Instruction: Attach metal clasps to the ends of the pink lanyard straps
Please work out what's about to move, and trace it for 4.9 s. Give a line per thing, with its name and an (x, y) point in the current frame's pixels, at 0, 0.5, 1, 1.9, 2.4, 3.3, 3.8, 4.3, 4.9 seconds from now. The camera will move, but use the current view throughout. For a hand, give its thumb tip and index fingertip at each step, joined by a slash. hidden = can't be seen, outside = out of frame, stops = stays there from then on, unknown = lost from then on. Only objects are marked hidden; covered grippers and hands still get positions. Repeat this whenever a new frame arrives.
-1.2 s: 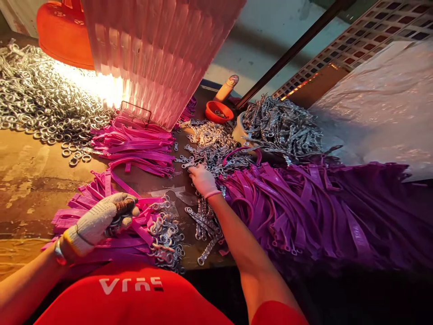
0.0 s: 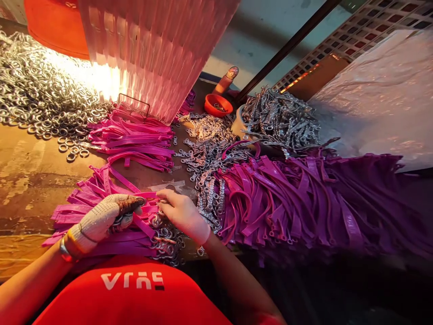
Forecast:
handful of metal clasps: (118, 222) (121, 223) hidden hidden hidden hidden hidden hidden (129, 209)
silver metal clasp: (156, 201) (145, 208) (150, 202) (158, 193) (172, 181) (149, 198) hidden hidden hidden
pink lanyard strap: hidden hidden hidden hidden (141, 147) (121, 184) (111, 212) hidden hidden
silver metal clasp: hidden hidden hidden hidden hidden hidden hidden (182, 154) (159, 183)
left hand: (143, 198)/(141, 212) (144, 203)/(140, 216) (149, 204)/(143, 217) (159, 188)/(152, 194) (171, 153)/(174, 153) (141, 207)/(145, 209) (144, 206)/(143, 210) unknown
right hand: (160, 203)/(154, 195) (148, 212)/(143, 193) (149, 206)/(143, 190) (157, 194)/(156, 201) (173, 182)/(168, 175) (151, 200)/(149, 190) (145, 207)/(150, 202) (182, 162)/(182, 161) (168, 180)/(161, 173)

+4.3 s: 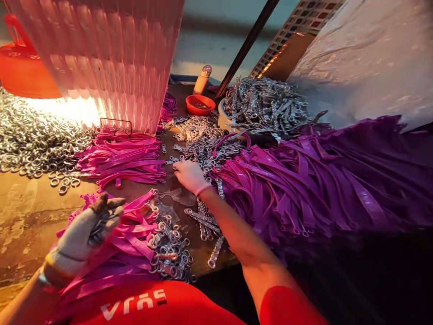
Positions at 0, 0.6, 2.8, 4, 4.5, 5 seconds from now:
silver metal clasp: (172, 164) (150, 201) (150, 208) hidden hidden (148, 219)
pink lanyard strap: hidden hidden hidden (132, 194) (130, 196) (122, 219)
right hand: (174, 173)/(174, 171) (158, 197)/(150, 191) (152, 213)/(145, 212) (149, 217)/(142, 214) (143, 223)/(143, 216) (143, 228)/(151, 223)

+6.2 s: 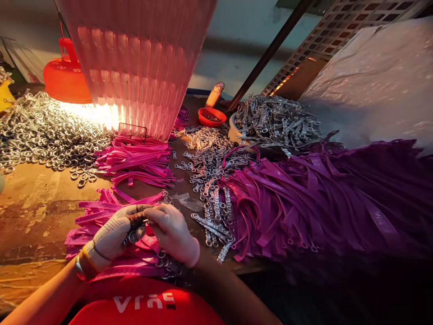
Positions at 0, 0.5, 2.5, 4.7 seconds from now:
silver metal clasp: (146, 220) (159, 216) (167, 206) (164, 220)
pink lanyard strap: hidden hidden (139, 157) (123, 213)
left hand: (150, 218)/(156, 214) (153, 233)/(160, 212) (162, 160)/(164, 158) (94, 209)/(102, 197)
right hand: (151, 219)/(142, 214) (158, 212)/(157, 206) (166, 209)/(160, 205) (157, 229)/(166, 220)

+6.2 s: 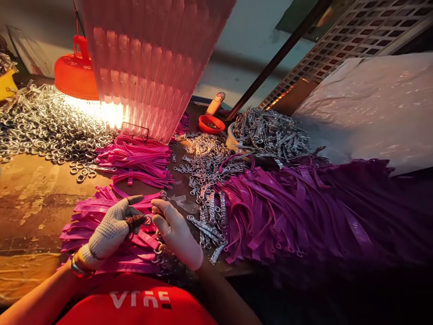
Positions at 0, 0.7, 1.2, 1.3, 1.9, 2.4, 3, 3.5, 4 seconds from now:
silver metal clasp: (150, 218) (159, 207) (153, 211) (156, 208) (153, 212) (151, 215) (151, 216) (151, 216) (154, 220)
pink lanyard strap: hidden hidden (141, 154) (139, 153) (123, 219) (123, 225) (122, 227) (121, 231) (129, 217)
left hand: (147, 215)/(143, 198) (160, 185)/(162, 185) (177, 157)/(174, 155) (172, 159)/(170, 159) (155, 200)/(147, 211) (155, 205)/(151, 210) (153, 216)/(156, 219) (150, 217)/(147, 224) (131, 211)/(131, 207)
right hand: (155, 216)/(151, 204) (157, 210)/(157, 220) (154, 213)/(152, 219) (157, 210)/(152, 209) (157, 213)/(154, 210) (158, 212)/(152, 208) (159, 210)/(155, 206) (157, 219)/(156, 215) (152, 227)/(160, 223)

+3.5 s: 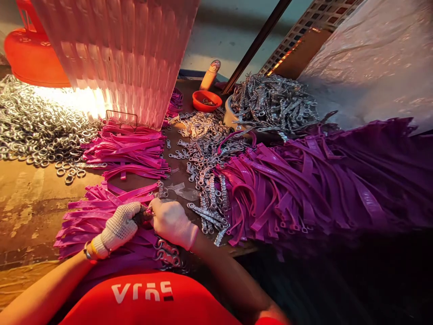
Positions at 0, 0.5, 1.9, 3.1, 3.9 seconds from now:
pink lanyard strap: (118, 231) (125, 216) hidden hidden hidden
silver metal clasp: hidden hidden (133, 208) (147, 205) (146, 210)
pink lanyard strap: hidden hidden hidden (127, 165) (128, 190)
left hand: (146, 213)/(144, 221) (123, 213)/(122, 209) unknown
right hand: (154, 214)/(153, 210) (149, 224)/(157, 218) (140, 210)/(126, 202) (145, 209)/(142, 209) (152, 211)/(144, 202)

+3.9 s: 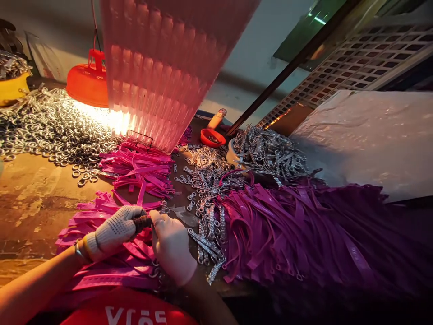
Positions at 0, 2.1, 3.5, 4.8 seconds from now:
silver metal clasp: (152, 222) (157, 242) hidden hidden
pink lanyard strap: (140, 199) (124, 225) hidden hidden
silver metal clasp: hidden hidden (132, 220) (162, 217)
right hand: (157, 224)/(151, 214) (151, 243)/(157, 241) (140, 222)/(132, 212) (164, 223)/(160, 209)

